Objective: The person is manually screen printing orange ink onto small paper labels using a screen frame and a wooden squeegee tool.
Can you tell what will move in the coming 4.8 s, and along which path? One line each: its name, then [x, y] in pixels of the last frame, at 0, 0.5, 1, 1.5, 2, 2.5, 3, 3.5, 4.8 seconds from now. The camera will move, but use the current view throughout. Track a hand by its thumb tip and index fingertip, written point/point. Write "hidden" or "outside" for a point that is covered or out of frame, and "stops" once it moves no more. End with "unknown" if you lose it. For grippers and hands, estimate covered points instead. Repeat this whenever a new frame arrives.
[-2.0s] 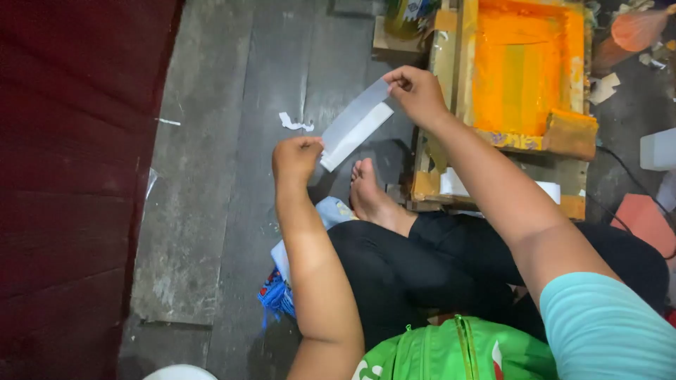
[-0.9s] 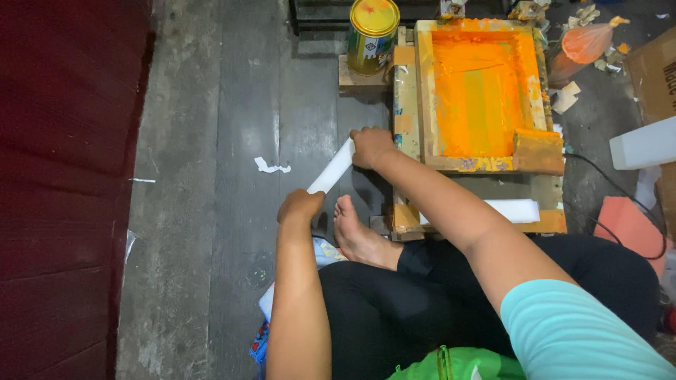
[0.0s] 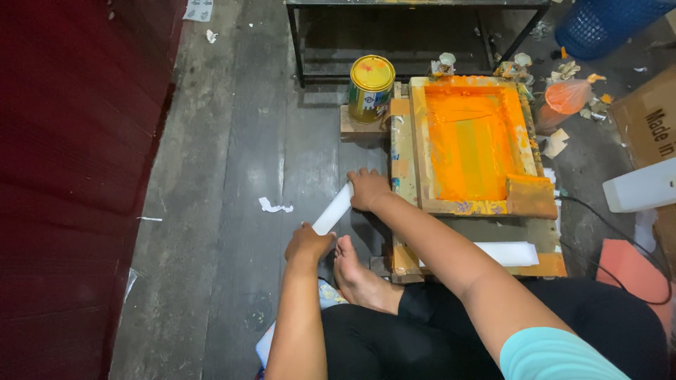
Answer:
translucent white label strip: [334, 210] [335, 211] [334, 213] [334, 213] [334, 215] [348, 225] stops
left hand: [331, 234]/[304, 228] [313, 241]/[308, 231] [311, 241]/[307, 231] [313, 243]/[306, 231] [318, 241]/[305, 230] [339, 221]/[299, 208] [337, 215]/[297, 193] [430, 252]/[406, 207] [435, 273]/[428, 243]
right hand: [355, 197]/[352, 176] [362, 197]/[347, 182] [361, 191]/[347, 182] [359, 194]/[349, 183] [356, 197]/[351, 184] [352, 187]/[337, 157] [470, 230]/[482, 191] [524, 244]/[541, 198] [478, 263]/[466, 239]

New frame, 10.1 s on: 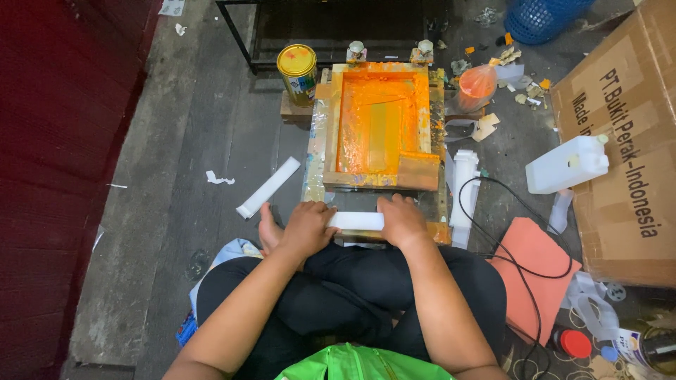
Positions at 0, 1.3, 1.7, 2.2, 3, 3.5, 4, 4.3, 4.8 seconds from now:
translucent white label strip: [358, 221] [358, 221] [356, 220] [358, 222] [360, 192] [354, 190] [359, 181] [366, 182] [379, 192]
left hand: [337, 230]/[336, 209] [336, 230]/[336, 209] [334, 232]/[335, 210] [339, 232]/[337, 209] [316, 191]/[294, 153] [320, 193]/[314, 175] [316, 187]/[313, 175] [316, 186]/[315, 171] [321, 193]/[328, 185]
right hand: [384, 230]/[383, 213] [383, 231]/[384, 214] [384, 232]/[385, 215] [385, 231]/[383, 215] [391, 197]/[390, 175] [384, 195]/[388, 178] [396, 185]/[405, 168] [401, 182]/[403, 183] [371, 192]/[375, 177]

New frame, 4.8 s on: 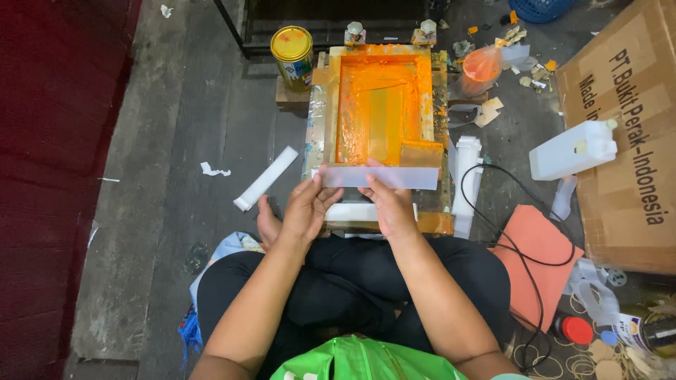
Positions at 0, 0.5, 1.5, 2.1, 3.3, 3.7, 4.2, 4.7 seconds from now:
translucent white label strip: [376, 177] [394, 179] [388, 179] [348, 173] [321, 169] [317, 171] [322, 186] [332, 189]
left hand: [316, 177]/[323, 169] [339, 189]/[346, 185] [334, 185]/[338, 185] [299, 170]/[303, 170] [268, 161]/[270, 165] [276, 167]/[289, 143] [335, 187]/[341, 161] [348, 188]/[352, 170]
right hand: [368, 176]/[372, 160] [353, 185]/[357, 167] [357, 182]/[361, 172] [363, 181]/[365, 178] [370, 179]/[369, 171] [367, 181]/[367, 175] [348, 194]/[350, 190] [347, 197]/[348, 199]

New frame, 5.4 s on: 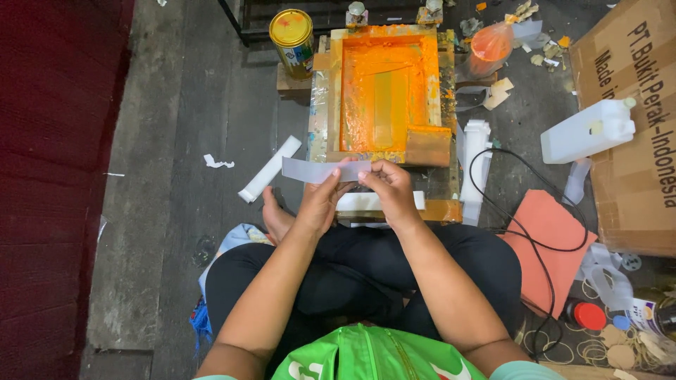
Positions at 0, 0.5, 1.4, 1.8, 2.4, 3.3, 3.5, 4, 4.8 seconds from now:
translucent white label strip: [325, 171] [347, 162] [374, 151] [374, 147] [371, 157] [377, 153] [376, 155] [369, 157] [385, 167]
left hand: [339, 171]/[345, 156] [330, 168]/[338, 161] [314, 159]/[314, 152] [313, 159]/[311, 151] [316, 161]/[308, 162] [318, 163]/[312, 141] [321, 163]/[319, 151] [320, 160]/[316, 149] [334, 168]/[332, 160]
right hand: [361, 174]/[363, 176] [397, 155]/[399, 155] [427, 146]/[431, 139] [428, 149]/[431, 142] [434, 152]/[432, 126] [419, 150]/[431, 123] [418, 150]/[428, 124] [411, 153]/[411, 135] [367, 170]/[366, 149]

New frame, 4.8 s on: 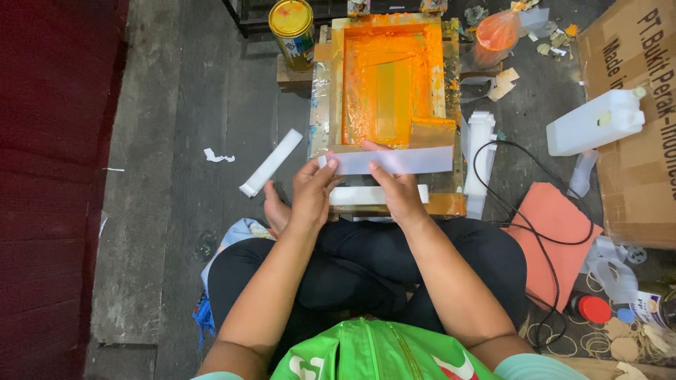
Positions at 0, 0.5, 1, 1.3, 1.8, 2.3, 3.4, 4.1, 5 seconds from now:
translucent white label strip: [387, 161] [406, 169] [409, 166] [397, 163] [372, 162] [335, 155] [314, 163] [322, 172] [332, 163]
left hand: [335, 163]/[333, 154] [354, 174]/[355, 170] [356, 173]/[356, 172] [346, 168]/[347, 166] [326, 159]/[326, 156] [288, 148]/[289, 145] [328, 160]/[331, 138] [350, 169]/[351, 150] [339, 165]/[340, 157]
right hand: [369, 165]/[367, 143] [359, 173]/[349, 161] [358, 170]/[350, 167] [369, 164]/[362, 163] [374, 159]/[371, 158] [382, 154]/[377, 154] [370, 166]/[366, 157] [351, 176]/[349, 176] [377, 158]/[379, 163]

